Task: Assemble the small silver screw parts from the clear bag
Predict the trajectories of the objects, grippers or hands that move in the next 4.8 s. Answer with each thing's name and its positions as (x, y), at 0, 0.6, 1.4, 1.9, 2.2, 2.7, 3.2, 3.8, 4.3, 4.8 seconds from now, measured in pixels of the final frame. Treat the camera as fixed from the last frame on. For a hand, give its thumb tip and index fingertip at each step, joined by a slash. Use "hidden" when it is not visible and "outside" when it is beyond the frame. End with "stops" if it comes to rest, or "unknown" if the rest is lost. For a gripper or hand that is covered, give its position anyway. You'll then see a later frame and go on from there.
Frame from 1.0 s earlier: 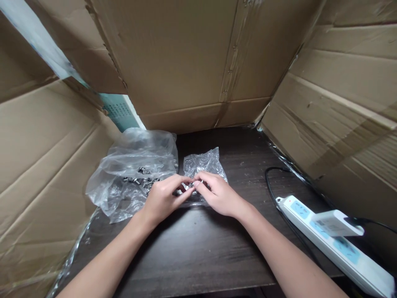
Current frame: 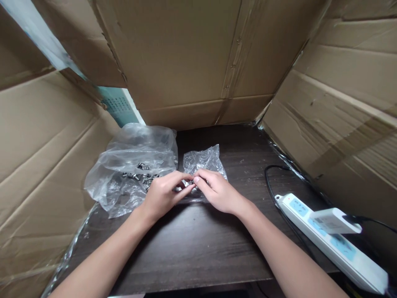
left hand: (193, 185)/(193, 181) (193, 184)/(193, 178) (191, 184)/(192, 178) (192, 184)/(193, 177) (191, 183)/(192, 177) stops
right hand: (195, 177)/(198, 188) (196, 176)/(202, 187) (197, 182)/(193, 176) (197, 181)/(194, 168) (198, 185)/(194, 164) (199, 185)/(193, 175) (200, 181)/(199, 185) (205, 180)/(192, 173) (203, 180)/(197, 181) (207, 177)/(194, 173)

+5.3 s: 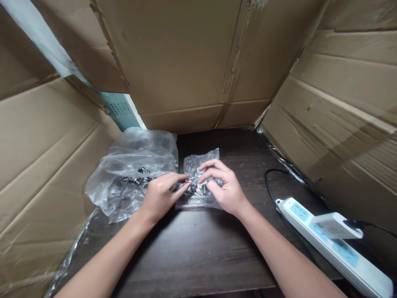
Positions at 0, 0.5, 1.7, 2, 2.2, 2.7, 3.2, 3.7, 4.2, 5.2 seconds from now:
right hand: (209, 180)/(198, 185) (206, 181)/(195, 182) (208, 179)/(197, 184) (205, 180)/(194, 179) (207, 179)/(194, 180) (209, 178)/(197, 181) (203, 181)/(193, 179) (198, 181)/(193, 182) stops

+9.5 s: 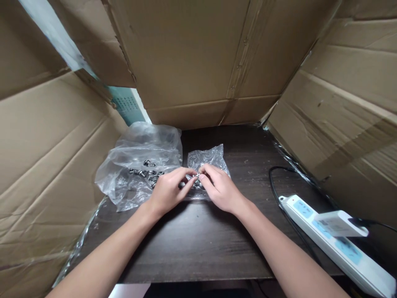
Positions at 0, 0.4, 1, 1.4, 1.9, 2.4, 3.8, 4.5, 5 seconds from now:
right hand: (200, 174)/(201, 180) (201, 173)/(202, 181) (201, 173)/(201, 181) (200, 172)/(207, 186) (201, 177)/(200, 180) (202, 180)/(198, 168) (206, 176)/(197, 169) (209, 176)/(199, 176) (202, 172)/(199, 177)

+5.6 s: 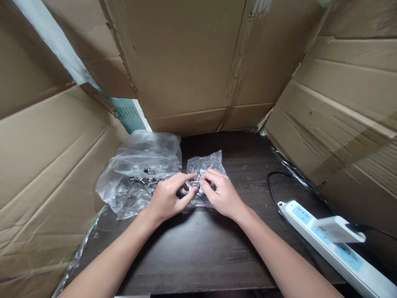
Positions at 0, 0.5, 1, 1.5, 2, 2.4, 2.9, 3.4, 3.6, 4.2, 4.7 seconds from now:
left hand: (194, 187)/(198, 175) (194, 186)/(196, 178) (194, 188)/(196, 181) (196, 189)/(198, 180) (191, 188)/(195, 179) (191, 188)/(193, 184) (193, 186)/(194, 182) (195, 188)/(197, 185) (194, 187)/(197, 183) (192, 186)/(193, 182) (191, 186)/(193, 184)
right hand: (202, 179)/(204, 189) (202, 179)/(203, 188) (201, 181)/(203, 190) (201, 182)/(202, 190) (202, 180)/(204, 190) (200, 182)/(202, 191) (202, 180)/(204, 189) (202, 182)/(201, 186) (201, 183)/(199, 186) stops

